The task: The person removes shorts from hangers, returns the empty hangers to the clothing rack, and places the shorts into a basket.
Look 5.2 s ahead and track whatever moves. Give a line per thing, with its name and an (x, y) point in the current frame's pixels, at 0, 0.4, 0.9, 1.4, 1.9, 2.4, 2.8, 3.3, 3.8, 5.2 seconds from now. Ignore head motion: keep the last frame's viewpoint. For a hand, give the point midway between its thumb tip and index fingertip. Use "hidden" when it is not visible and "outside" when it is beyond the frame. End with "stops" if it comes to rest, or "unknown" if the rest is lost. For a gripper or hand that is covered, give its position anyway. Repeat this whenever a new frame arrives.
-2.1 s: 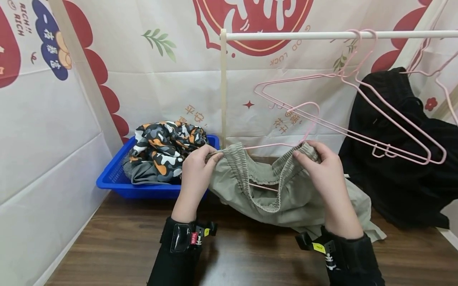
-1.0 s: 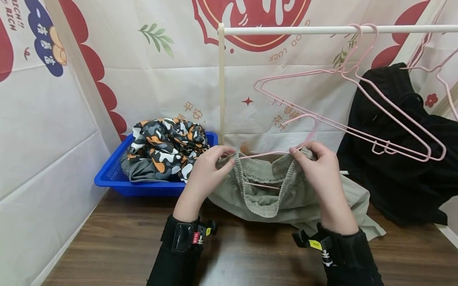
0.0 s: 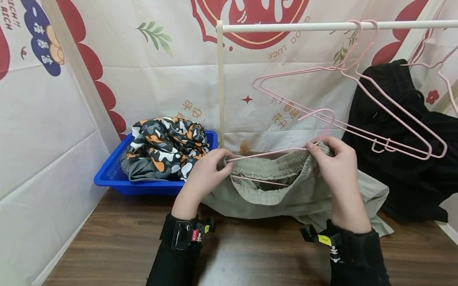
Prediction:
light olive shorts: (295, 193) (300, 193) (298, 197) (296, 197) (295, 198) (293, 198) (294, 199) (293, 199) (293, 199) (287, 200)
pink wire hanger: (304, 163) (315, 161) (316, 160) (311, 161) (303, 160) (296, 157) (290, 153) (285, 150) (283, 148) (277, 134)
left hand: (241, 161) (237, 159) (238, 158) (241, 160) (233, 153) (226, 147) (219, 143) (213, 141) (210, 141) (202, 139)
right hand: (317, 144) (331, 140) (330, 139) (322, 141) (316, 141) (313, 142) (318, 141) (319, 142) (324, 141) (336, 140)

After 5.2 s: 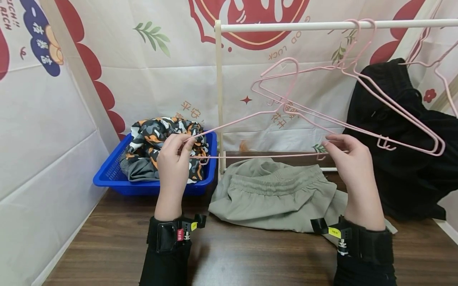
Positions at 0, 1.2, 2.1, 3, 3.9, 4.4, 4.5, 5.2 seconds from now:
pink wire hanger: (276, 133) (268, 137) (254, 145) (246, 141) (265, 144) (278, 145) (286, 144) (326, 140)
left hand: (201, 138) (190, 136) (174, 133) (166, 134) (189, 137) (192, 134) (191, 133) (194, 136)
right hand: (334, 139) (333, 145) (320, 161) (326, 156) (348, 156) (366, 162) (375, 163) (422, 167)

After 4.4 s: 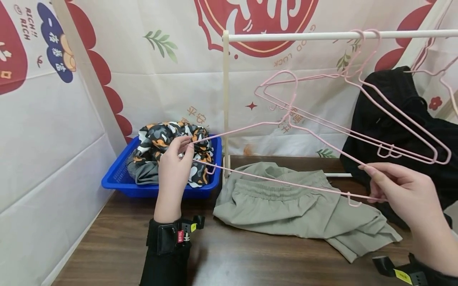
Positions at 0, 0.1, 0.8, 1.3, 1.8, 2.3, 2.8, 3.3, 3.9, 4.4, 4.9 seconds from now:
pink wire hanger: (283, 151) (291, 151) (331, 147) (348, 131) (347, 113) (340, 109) (332, 109) (327, 109) (327, 109) (330, 109) (332, 108)
left hand: (199, 139) (198, 139) (201, 141) (206, 143) (211, 143) (211, 142) (209, 142) (210, 142) (215, 143) stops
right hand: (371, 169) (379, 171) (427, 175) (432, 167) (425, 150) (413, 140) (398, 141) (389, 140) (392, 144) (409, 155) (418, 159)

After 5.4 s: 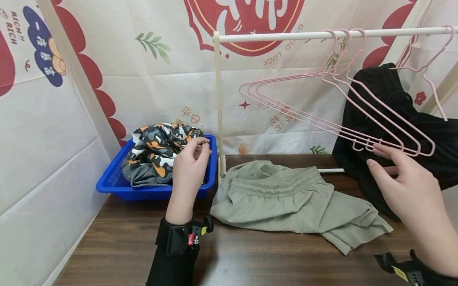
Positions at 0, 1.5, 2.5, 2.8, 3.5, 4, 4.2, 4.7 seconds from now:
left hand: (217, 142) (288, 192) (293, 213) (291, 211) (290, 199) (284, 196) (282, 190) (270, 175)
right hand: (380, 152) (313, 164) (305, 177) (303, 180) (306, 176) (310, 175) (310, 174) (313, 173)

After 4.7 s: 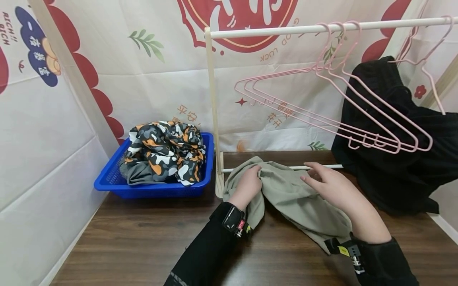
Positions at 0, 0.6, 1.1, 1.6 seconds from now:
light olive shorts: (286, 196) (286, 198) (281, 195) (270, 189)
left hand: (266, 172) (262, 165) (255, 158) (250, 150)

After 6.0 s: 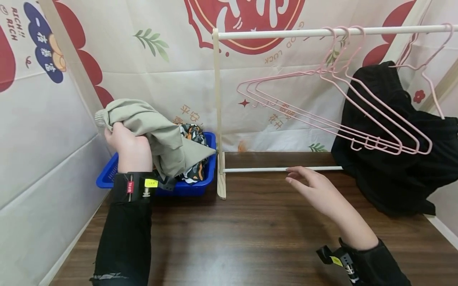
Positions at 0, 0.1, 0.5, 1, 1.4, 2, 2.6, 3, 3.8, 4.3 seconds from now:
light olive shorts: hidden (157, 139) (166, 144) (174, 148) (180, 151) stops
right hand: (293, 174) (293, 174) (293, 175) (291, 176) (284, 176) (279, 178) (277, 180) (274, 178) (290, 165) (309, 160)

